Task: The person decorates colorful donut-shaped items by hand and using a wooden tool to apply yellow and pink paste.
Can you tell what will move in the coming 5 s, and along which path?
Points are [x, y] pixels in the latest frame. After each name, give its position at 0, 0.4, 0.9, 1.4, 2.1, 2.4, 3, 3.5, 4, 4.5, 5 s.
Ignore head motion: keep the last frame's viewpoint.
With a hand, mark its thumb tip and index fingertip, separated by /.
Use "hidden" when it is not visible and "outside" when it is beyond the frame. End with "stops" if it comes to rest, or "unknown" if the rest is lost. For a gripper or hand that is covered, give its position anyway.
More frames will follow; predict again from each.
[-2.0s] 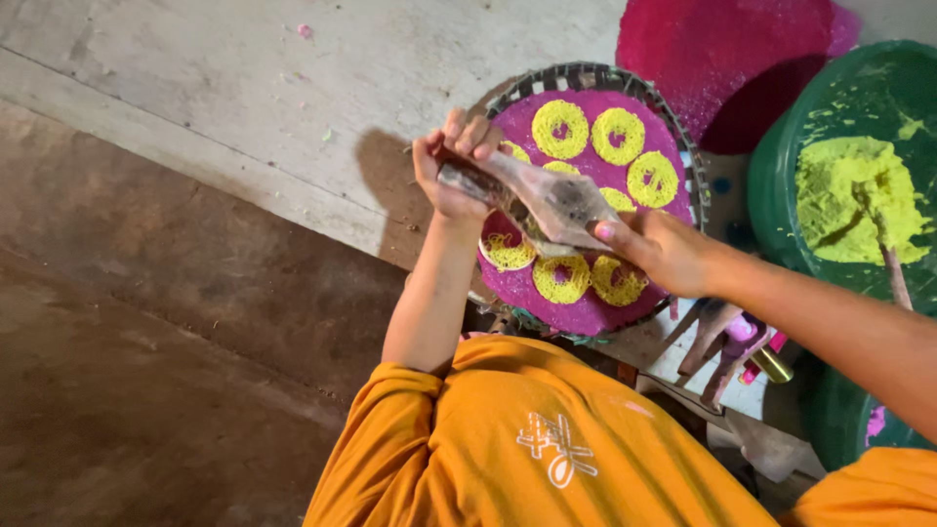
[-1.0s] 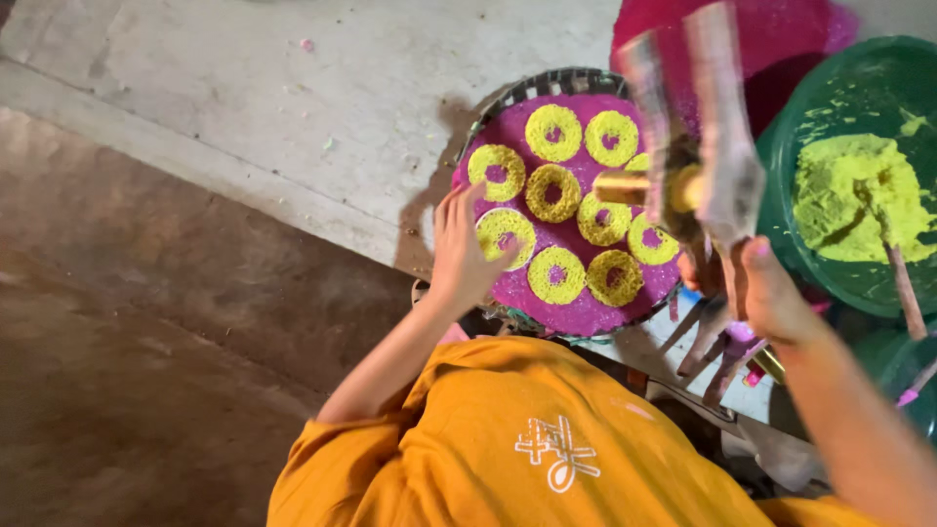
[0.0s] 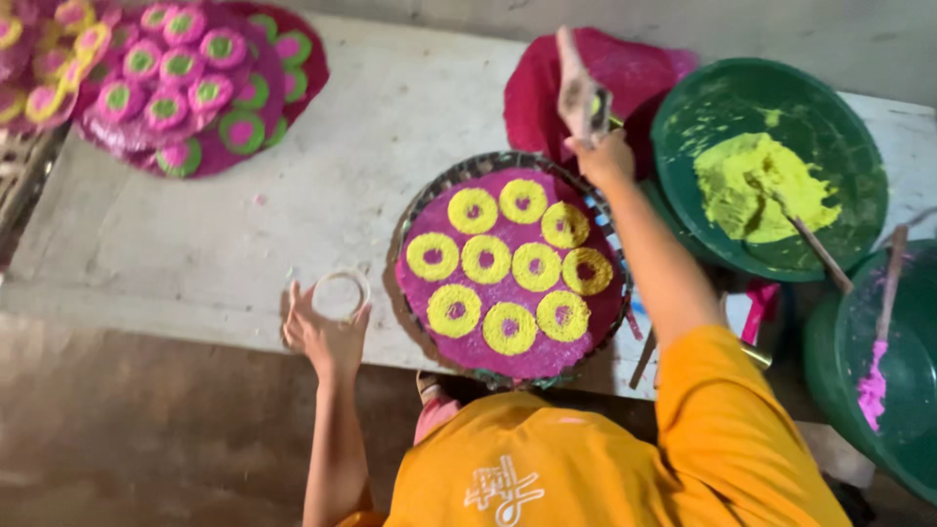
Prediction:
wooden press with brass nozzle for yellow paste: [586, 105] [573, 129] stops
wooden press with brass nozzle for pink paste: [728, 344] [728, 344] [698, 373] [514, 308] [459, 284] [452, 261] [443, 238] [497, 231] [493, 236] [523, 291] [532, 283]
left hand: [370, 311]/[298, 285] [365, 324]/[296, 301] [391, 239]/[366, 206] [382, 198]/[468, 188] [338, 216]/[362, 220] [335, 190]/[358, 189] [325, 174]/[346, 180] [381, 159]/[398, 163] [390, 177]/[407, 181] [421, 209]/[441, 213] [426, 202]/[454, 212]
right hand: [567, 145]/[618, 140] [619, 257]/[663, 229] [681, 416]/[743, 399] [577, 346]/[523, 363] [502, 290]/[513, 333] [499, 268]/[495, 312] [477, 241]/[498, 287] [546, 230]/[532, 269] [523, 247]/[540, 280] [575, 298]/[573, 348] [573, 299]/[576, 334]

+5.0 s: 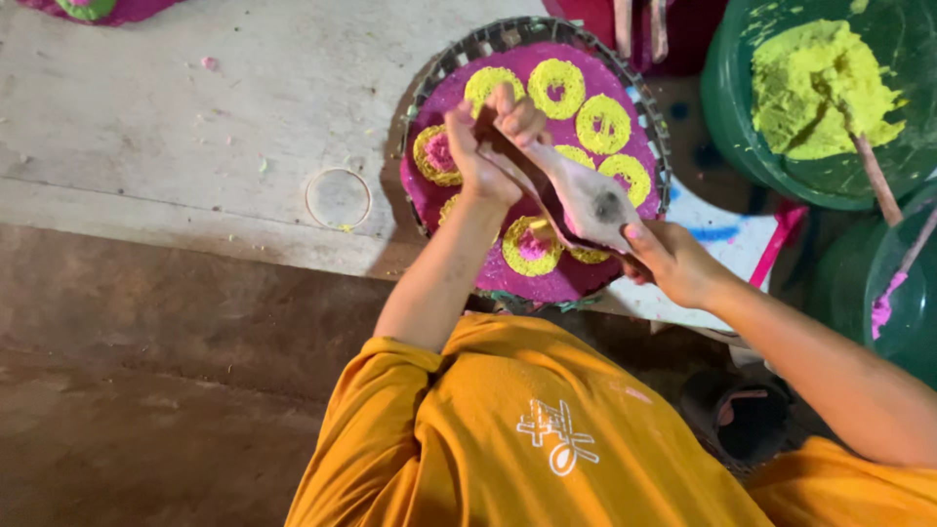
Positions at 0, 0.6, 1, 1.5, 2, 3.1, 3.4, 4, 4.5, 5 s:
wooden press with brass nozzle for pink paste: [586, 205] [603, 147] [601, 141] [636, 220] [686, 201] [666, 94] [665, 94] [663, 86] [757, 267] [780, 458]
left hand: [465, 96]/[503, 112] [482, 32]/[520, 58] [488, 16]/[527, 42] [540, 108]/[569, 131] [591, 76]/[622, 98] outside outside/[585, 10] [603, 81]/[582, 72] [753, 121]/[813, 18] [611, 154]/[610, 64]
right hand: [632, 225]/[624, 261] [653, 164]/[639, 199] [647, 159]/[637, 200] [685, 245]/[661, 255] [738, 223]/[702, 261] [704, 113]/[692, 145] [699, 113]/[684, 138] [711, 117]/[686, 146] [804, 310]/[835, 256] [917, 492]/[833, 441]

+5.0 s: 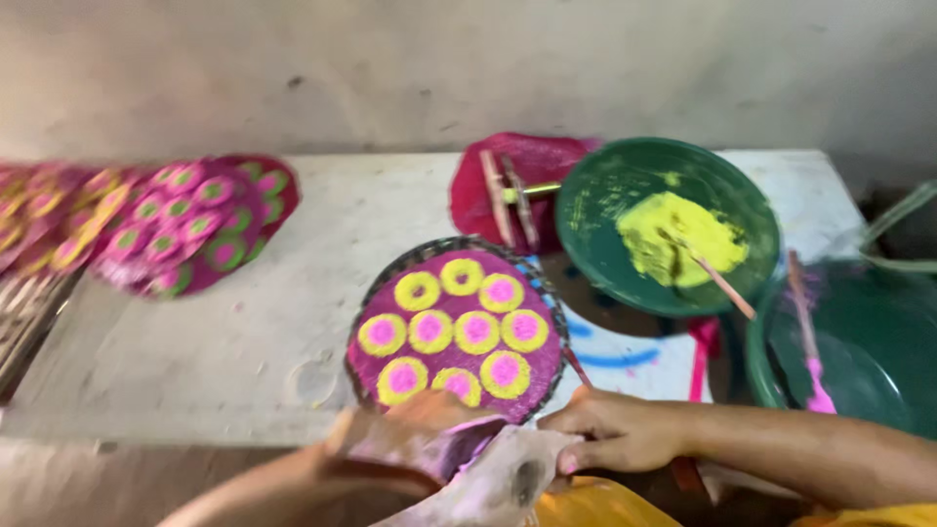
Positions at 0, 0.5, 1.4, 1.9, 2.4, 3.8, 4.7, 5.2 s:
wooden press with brass nozzle for pink paste: [490, 471] [540, 380] [702, 360] [706, 359] [771, 330] [537, 324] [500, 337] [435, 385]
wooden spatula with pink paste: [805, 325] [805, 325] [905, 497] [879, 510] outside [659, 375] [647, 369] [564, 467]
left hand: [330, 281]/[324, 244] [448, 402]/[475, 410] [716, 401]/[714, 391] [733, 400]/[738, 403] [793, 348]/[768, 319] [548, 322]/[515, 301] [506, 346]/[484, 310] [453, 391]/[436, 366]
right hand: [569, 471]/[569, 469] [722, 362]/[724, 355] outside/[902, 488] outside/[844, 491] outside [633, 369]/[609, 331] [576, 355]/[564, 339] [534, 388]/[525, 378]

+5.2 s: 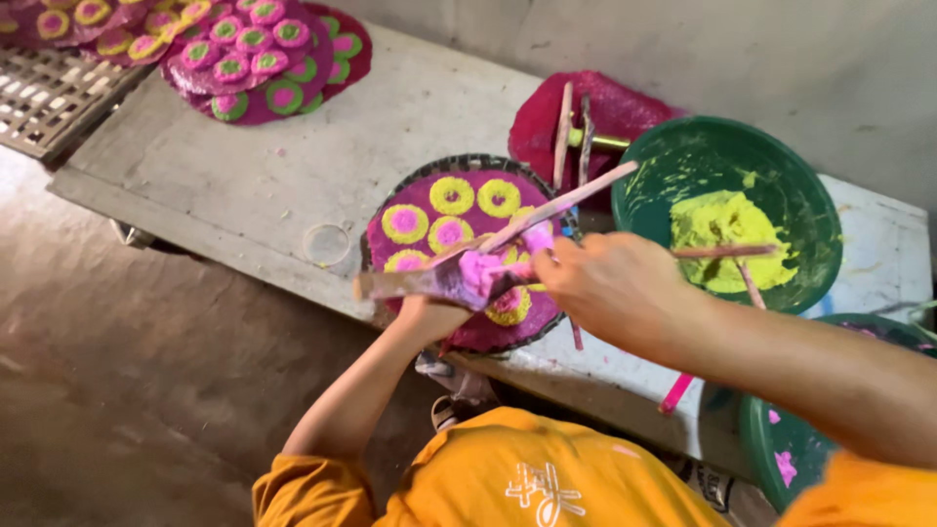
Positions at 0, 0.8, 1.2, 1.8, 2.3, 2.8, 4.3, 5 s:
wooden press with brass nozzle for pink paste: [471, 269] [406, 215] [446, 189] [483, 277] [422, 340] [442, 294] [423, 263] [447, 220]
wooden spatula with pink paste: [615, 259] [483, 298] [501, 290] outside stops
left hand: [487, 280]/[478, 254] [422, 221]/[395, 169] [450, 201]/[416, 138] [456, 306]/[472, 293] [410, 366]/[430, 337] [430, 310]/[442, 289] [286, 143]/[342, 126] [348, 136]/[375, 136]
right hand: [571, 285]/[564, 275] [483, 313]/[476, 292] [503, 312]/[503, 290] [712, 371]/[755, 351] [459, 368]/[457, 312] [482, 311]/[467, 258] [475, 270]/[447, 311] [470, 220]/[467, 263]

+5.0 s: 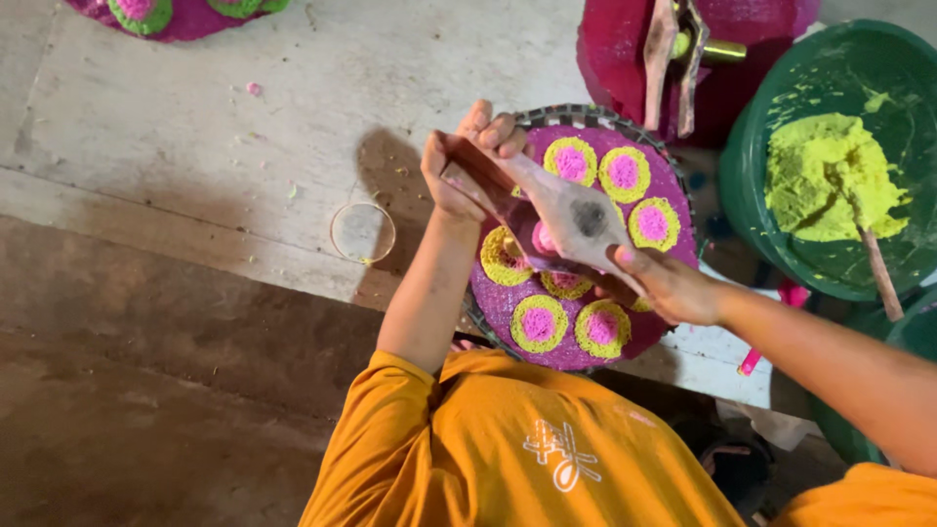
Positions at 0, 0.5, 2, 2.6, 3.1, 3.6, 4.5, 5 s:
wooden press with brass nozzle for pink paste: [564, 227] [569, 228] [728, 349] [737, 319] [723, 337] stops
round magenta sheet with yellow paste rings: [578, 249] [578, 249] [578, 249] [578, 249] [591, 272] [592, 276] [556, 216] [155, 165]
left hand: [433, 137]/[472, 129] [449, 120]/[485, 115] [482, 216]/[479, 198] [483, 215]/[475, 208] [499, 195]/[489, 175] [495, 180]/[489, 172] [406, 147]/[402, 132] outside
right hand: [619, 250]/[591, 280] [641, 241]/[599, 267] [709, 376]/[731, 382] [707, 291]/[726, 279] [694, 281]/[704, 282] [712, 287]/[720, 286] [700, 186]/[706, 180] [204, 57]/[210, 48]

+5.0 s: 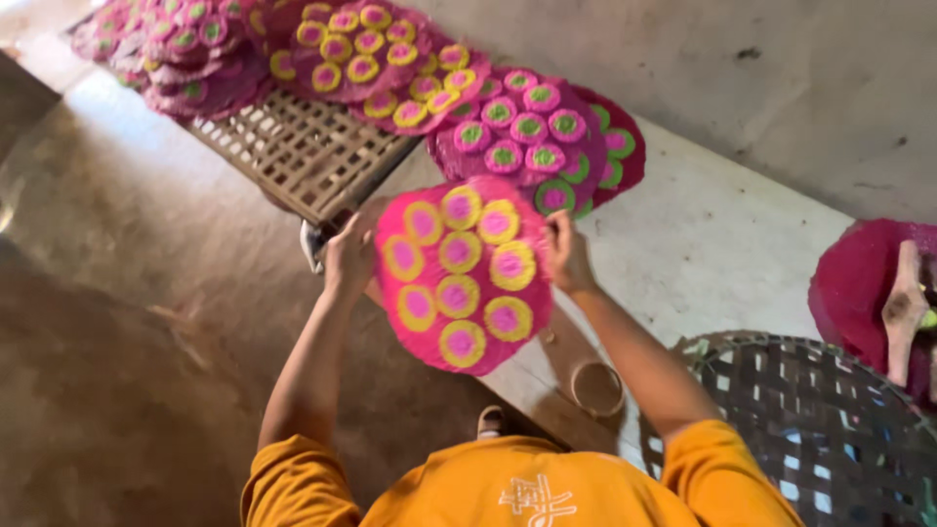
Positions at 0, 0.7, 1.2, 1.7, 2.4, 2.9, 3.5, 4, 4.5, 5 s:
wooden press with brass nozzle for yellow paste: [880, 298] [880, 298] [874, 289] [605, 273] [584, 297] stops
round magenta sheet with yellow paste rings: [463, 274] [396, 249] stops
stack of red and magenta plastic sheets: [876, 300] [876, 300] [876, 300] [876, 300] [918, 287] [932, 332] [739, 401] [771, 430] [730, 432] [732, 512]
left hand: [375, 229]/[369, 209] [346, 208]/[344, 208] [454, 244]/[456, 236] [612, 293]/[586, 267] [539, 315]/[532, 283] [651, 349]/[655, 321] [666, 345]/[654, 301] [692, 418]/[714, 396] [625, 469]/[662, 457] [602, 466]/[644, 454]
right hand: [546, 225]/[550, 221] [804, 303]/[851, 295] [828, 323]/[902, 332] [641, 316]/[648, 287] [875, 306]/[898, 309] outside [784, 469]/[875, 477] [766, 465]/[821, 367] outside/[765, 482] outside

